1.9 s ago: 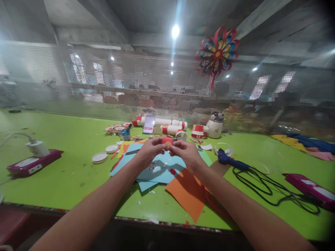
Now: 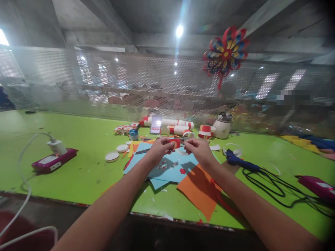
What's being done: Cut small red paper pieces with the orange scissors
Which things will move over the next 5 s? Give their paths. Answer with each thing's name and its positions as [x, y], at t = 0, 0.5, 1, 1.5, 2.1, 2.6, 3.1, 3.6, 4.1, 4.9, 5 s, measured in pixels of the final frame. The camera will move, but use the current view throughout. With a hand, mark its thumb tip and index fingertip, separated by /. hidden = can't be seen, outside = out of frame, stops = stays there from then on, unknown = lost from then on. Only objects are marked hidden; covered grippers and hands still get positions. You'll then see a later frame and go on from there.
orange and yellow handled scissors: [214, 183] [214, 183] [214, 183] [214, 183] [217, 177] [230, 168] [193, 163] [188, 160] [188, 159] [190, 162] [190, 162]
red paper piece with gold emblem: [175, 144] [175, 144] [171, 142] [173, 145] [170, 141] [172, 138] [164, 126] [161, 125] [167, 130] [169, 131] [169, 131]
left hand: [178, 144]/[174, 145] [177, 144]/[173, 144] [172, 140]/[173, 141] [177, 146]/[172, 146] [173, 141]/[169, 141] [173, 137]/[170, 137] [164, 127]/[161, 126] [162, 126]/[159, 125] [169, 129]/[167, 129] stops

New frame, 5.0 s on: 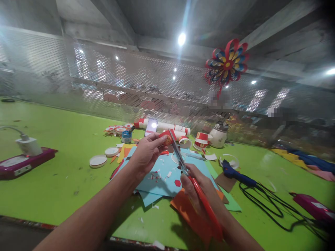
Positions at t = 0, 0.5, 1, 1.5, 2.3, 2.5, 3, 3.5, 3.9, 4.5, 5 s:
red paper piece with gold emblem: [167, 138] [168, 139] [169, 139] [170, 140] [169, 141] [169, 140] [168, 142] [169, 142] [169, 142] [168, 143] [159, 140]
left hand: [169, 137]/[167, 137] [169, 138]/[166, 138] [170, 138]/[168, 139] [170, 139]/[168, 139] [170, 140]/[168, 140] [170, 140]/[168, 140] [169, 141]/[169, 140] [169, 141]/[168, 142] [169, 143]/[167, 142] [169, 142]/[169, 140] [159, 139]/[160, 139]
right hand: [180, 174]/[179, 175] [181, 174]/[179, 179] [181, 174]/[178, 175] [181, 174]/[178, 177] [181, 174]/[177, 178] [181, 173]/[177, 177] [180, 173]/[179, 182] [180, 174]/[181, 184] [180, 174]/[180, 184] [179, 175]/[181, 187] [179, 175]/[187, 193]

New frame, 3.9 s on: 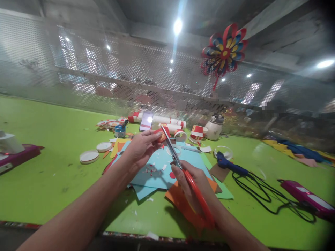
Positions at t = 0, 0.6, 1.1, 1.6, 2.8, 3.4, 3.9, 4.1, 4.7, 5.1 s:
orange and yellow handled scissors: [182, 169] [182, 169] [179, 171] [185, 162] [186, 164] [187, 162] [197, 155] [196, 156] [206, 155] [201, 157]
red paper piece with gold emblem: [162, 135] [161, 136] [152, 134] hidden [157, 158] stops
small plain red paper piece: hidden hidden hidden hidden [160, 139] [164, 139] [181, 165] [181, 166] [186, 156] [184, 152]
left hand: [163, 136]/[161, 135] [162, 135]/[163, 133] [153, 133]/[153, 132] [156, 153]/[152, 156] [159, 136]/[160, 135] [165, 139]/[166, 137] [180, 164]/[183, 154] [181, 164]/[182, 156] [185, 157]/[183, 159] [184, 154]/[183, 157]
right hand: [173, 167]/[174, 177] [173, 168]/[174, 179] [172, 168]/[180, 185] [178, 163]/[186, 180] [181, 168]/[184, 176] [181, 162]/[184, 175] [188, 159]/[185, 153] [186, 162]/[185, 151] [194, 157]/[196, 145] [188, 159]/[190, 146]

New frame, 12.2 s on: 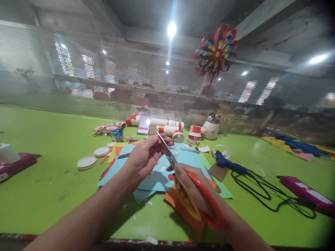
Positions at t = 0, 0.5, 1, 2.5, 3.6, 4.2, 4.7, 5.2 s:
orange and yellow handled scissors: [177, 169] [178, 171] [178, 170] [176, 172] [185, 153] [198, 148] stops
small plain red paper piece: [160, 140] [162, 140] [161, 140] [156, 146] hidden [181, 155] stops
left hand: [160, 137]/[165, 136] [163, 137]/[167, 138] [161, 136]/[166, 136] [155, 141]/[159, 138] [183, 171]/[188, 154] [182, 157]/[181, 161] [179, 157]/[180, 156] [182, 159]/[179, 161]
right hand: [177, 167]/[179, 185] [178, 167]/[178, 184] [178, 165]/[179, 183] [180, 161]/[172, 181] [180, 162]/[176, 154] [188, 151]/[187, 144] stops

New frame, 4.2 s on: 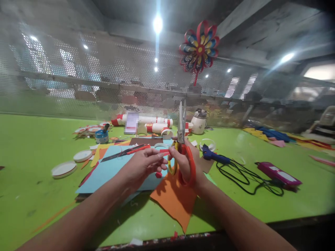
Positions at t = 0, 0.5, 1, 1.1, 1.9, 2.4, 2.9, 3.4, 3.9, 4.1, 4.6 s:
small plain red paper piece: [164, 152] [164, 152] [163, 153] [163, 153] [163, 154] [163, 158] [164, 156] [164, 154] [163, 159] [163, 160] [165, 157]
left hand: [165, 154]/[165, 158] [162, 155]/[163, 153] [165, 155]/[162, 158] [164, 155]/[161, 157] [161, 155]/[161, 159] [166, 158]/[162, 166] [166, 159]/[164, 164] [165, 157]/[165, 163] [169, 159]/[165, 166] [170, 159]/[166, 167] [163, 155]/[169, 164]
right hand: [171, 148]/[171, 140] [171, 147]/[171, 145] [170, 148]/[170, 142] [170, 148]/[170, 143] [170, 150]/[169, 140] [167, 153]/[167, 144] [168, 153]/[167, 144] [168, 152]/[167, 142] [165, 154]/[165, 143] [164, 155]/[165, 143] [170, 150]/[168, 139]

